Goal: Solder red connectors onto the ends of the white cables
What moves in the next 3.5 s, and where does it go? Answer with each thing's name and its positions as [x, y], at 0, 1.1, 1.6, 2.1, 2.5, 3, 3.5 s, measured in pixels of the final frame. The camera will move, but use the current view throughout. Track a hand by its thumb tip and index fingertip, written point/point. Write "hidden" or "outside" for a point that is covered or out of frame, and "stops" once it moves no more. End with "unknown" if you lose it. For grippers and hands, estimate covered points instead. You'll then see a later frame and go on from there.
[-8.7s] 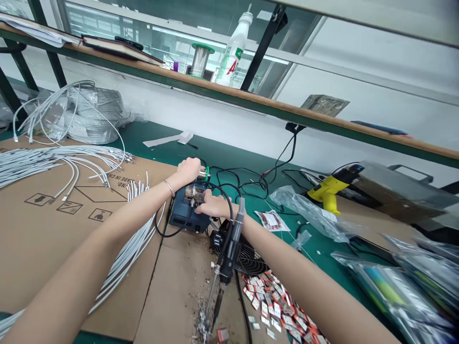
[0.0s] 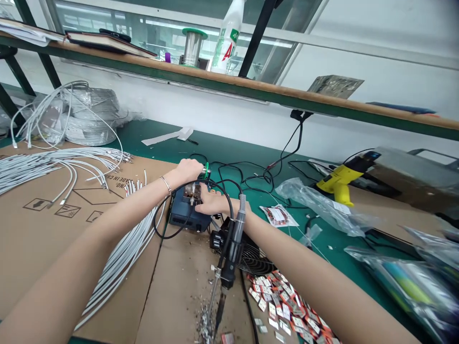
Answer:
left hand: [197, 172]/[197, 173] [201, 171]/[200, 175] [200, 166]/[199, 171] [198, 164]/[200, 168] [198, 150]/[201, 155] [195, 181]/[192, 184] [198, 177]/[193, 180]

